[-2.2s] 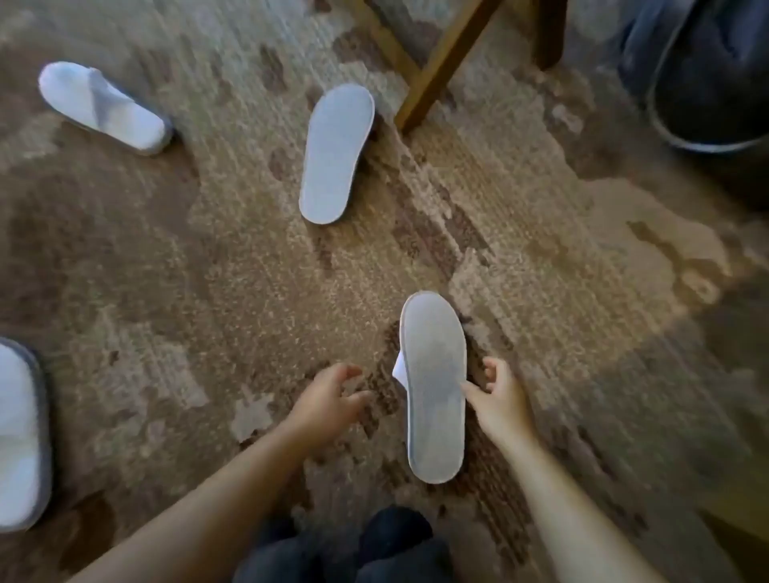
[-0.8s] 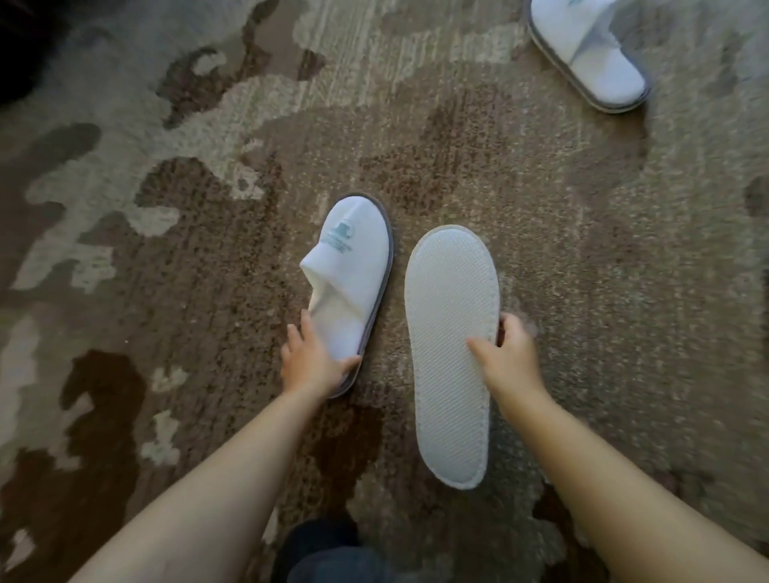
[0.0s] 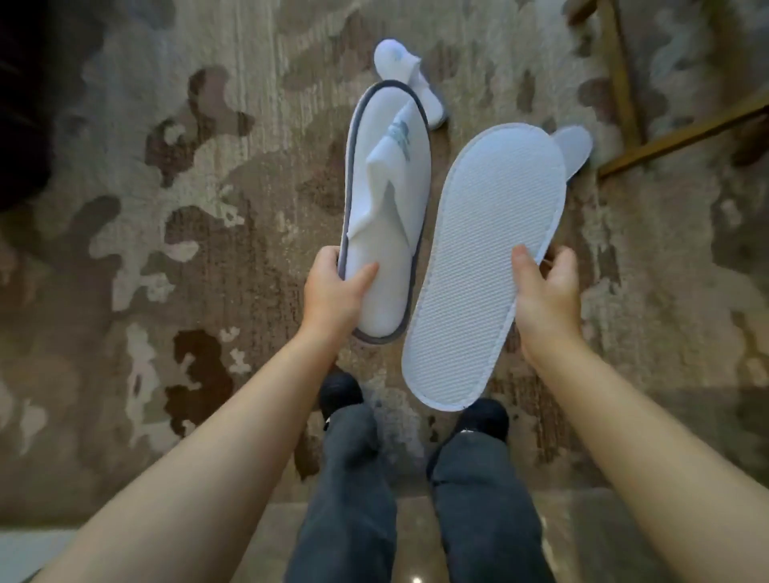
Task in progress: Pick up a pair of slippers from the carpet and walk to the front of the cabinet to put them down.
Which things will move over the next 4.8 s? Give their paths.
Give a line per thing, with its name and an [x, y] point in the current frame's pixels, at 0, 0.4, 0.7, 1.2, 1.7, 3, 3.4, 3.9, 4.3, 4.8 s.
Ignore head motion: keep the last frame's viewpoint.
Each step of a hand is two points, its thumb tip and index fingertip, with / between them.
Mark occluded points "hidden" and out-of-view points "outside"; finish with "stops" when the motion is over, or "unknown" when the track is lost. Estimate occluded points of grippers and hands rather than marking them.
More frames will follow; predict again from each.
white hotel slipper with grey trim: [483, 264] outside hidden hidden hidden outside outside outside stops
white hotel slipper with grey trim: [386, 210] outside hidden hidden hidden outside outside outside outside outside
left hand: [373, 253]/[361, 259] outside unknown
right hand: [518, 240]/[526, 248] outside unknown

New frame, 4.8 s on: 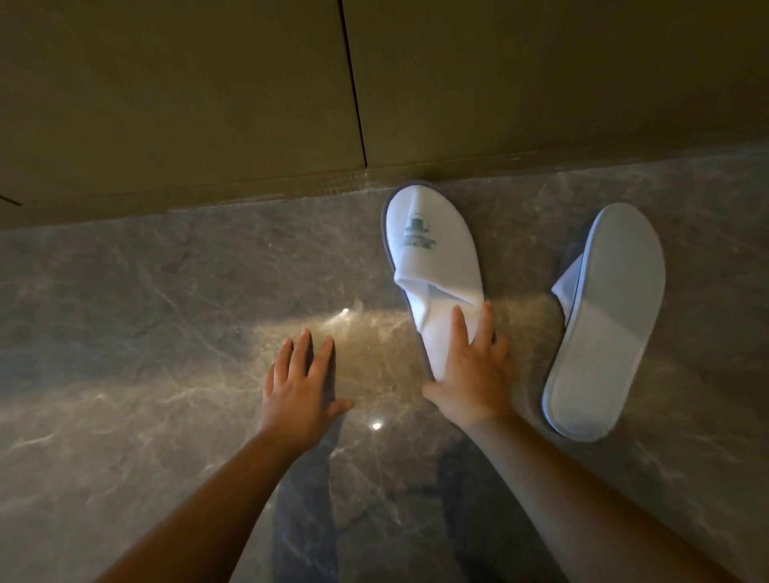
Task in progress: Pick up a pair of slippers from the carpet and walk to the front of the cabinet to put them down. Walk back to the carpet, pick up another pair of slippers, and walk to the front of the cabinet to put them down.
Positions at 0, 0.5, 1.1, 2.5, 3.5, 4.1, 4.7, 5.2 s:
white hotel slipper with grey trim: [607, 320] [607, 320] [523, 277] [324, 305] [336, 297] [206, 372] [206, 372] hidden
white hotel slipper with grey trim: [437, 286] [465, 291] [465, 291] [453, 288] [444, 284] hidden hidden hidden
left hand: [352, 394]/[324, 329] [379, 381]/[350, 326] [548, 342]/[522, 318] [370, 412]/[316, 329] [374, 408]/[325, 326] unknown
right hand: [416, 374]/[454, 300] [531, 369]/[607, 318] [547, 364]/[551, 336] [429, 385]/[478, 321] [409, 380]/[472, 320] unknown

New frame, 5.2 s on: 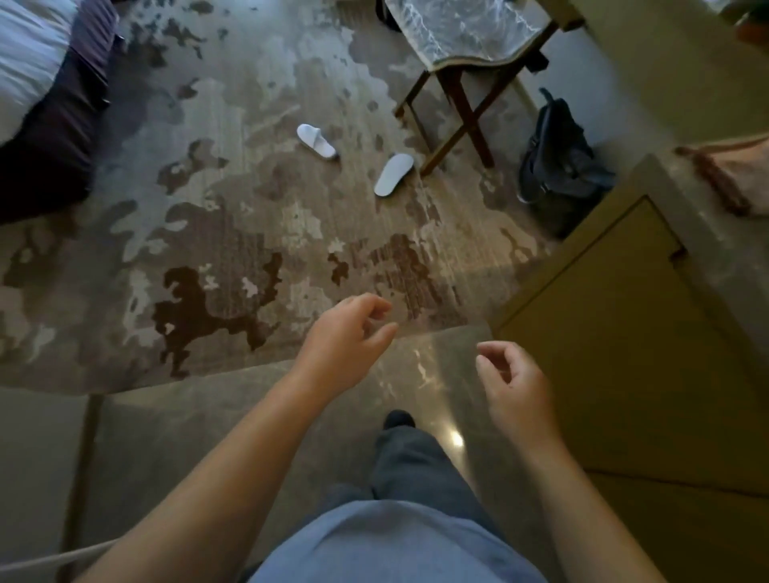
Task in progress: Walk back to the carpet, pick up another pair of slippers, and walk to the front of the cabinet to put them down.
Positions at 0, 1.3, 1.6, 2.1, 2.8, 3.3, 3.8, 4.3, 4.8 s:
white hotel slipper with grey trim: [316, 141] [316, 141] [316, 141] [316, 141] [320, 141] [359, 146] [360, 139] [341, 20] outside
white hotel slipper with grey trim: [393, 174] [393, 174] [393, 174] [393, 174] [393, 174] [393, 174] [391, 160] [367, 22] outside
left hand: [396, 318]/[392, 299] outside [292, 37]/[289, 43] [327, 140]/[322, 137] [331, 154]/[310, 148] [350, 158]/[347, 153] [351, 150]/[349, 145] [328, 34]/[324, 27] outside
right hand: [476, 354]/[469, 344] outside [338, 27]/[340, 32] [351, 144]/[358, 143] [354, 172]/[363, 168] [374, 178]/[388, 171] [376, 165]/[394, 168] [353, 26]/[370, 38] outside

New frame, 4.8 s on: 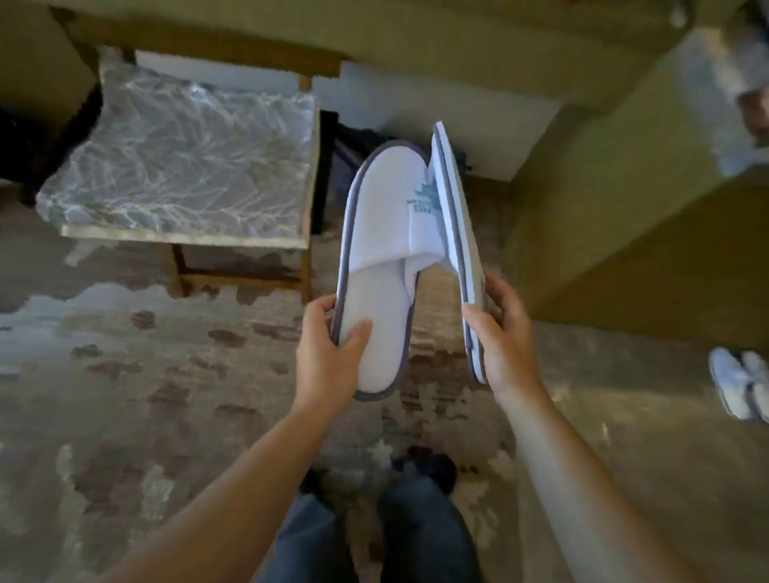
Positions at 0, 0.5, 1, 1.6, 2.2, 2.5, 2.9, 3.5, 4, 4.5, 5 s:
white hotel slipper with grey trim: [383, 267] outside outside outside outside outside outside outside outside outside outside
white hotel slipper with grey trim: [457, 250] outside outside outside outside outside outside outside stops
left hand: [364, 311]/[339, 295] outside outside outside outside outside outside outside outside outside/[768, 393] outside/[766, 397]
right hand: [452, 301]/[469, 272] outside outside outside outside outside outside outside outside outside outside

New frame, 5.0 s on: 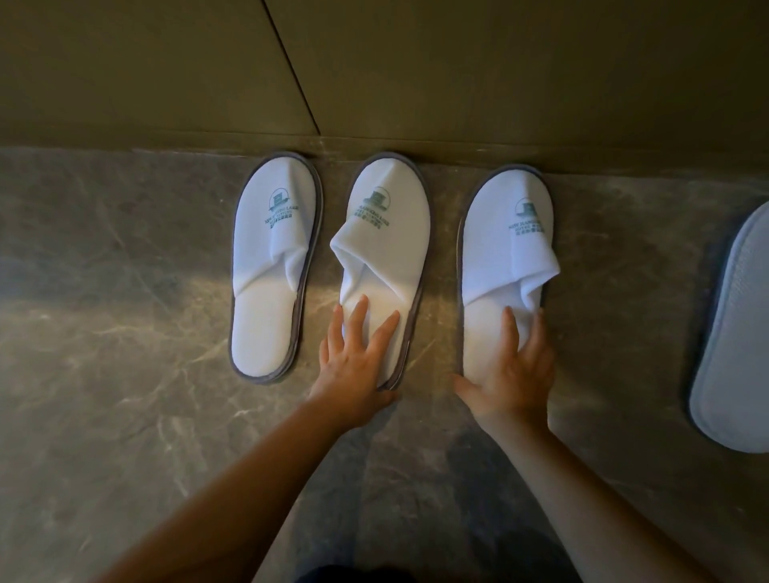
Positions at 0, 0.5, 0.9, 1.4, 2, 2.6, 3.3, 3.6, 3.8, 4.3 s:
white hotel slipper with grey trim: [738, 334] [738, 334] [738, 334] [738, 334] [754, 315] [726, 306] [631, 299] [624, 292] stops
left hand: [404, 390]/[391, 307] [411, 388]/[395, 307] [415, 388]/[400, 308] [463, 378]/[457, 296] [520, 396]/[519, 317] [521, 393]/[519, 316] [521, 396]/[522, 315] stops
right hand: [439, 372]/[503, 303] [447, 374]/[501, 306] [453, 375]/[506, 307] [497, 351]/[553, 306] [671, 380]/outside [727, 401]/outside [608, 399]/[682, 354] [594, 387]/[668, 345] [583, 388]/[657, 348] [579, 383]/[655, 349]

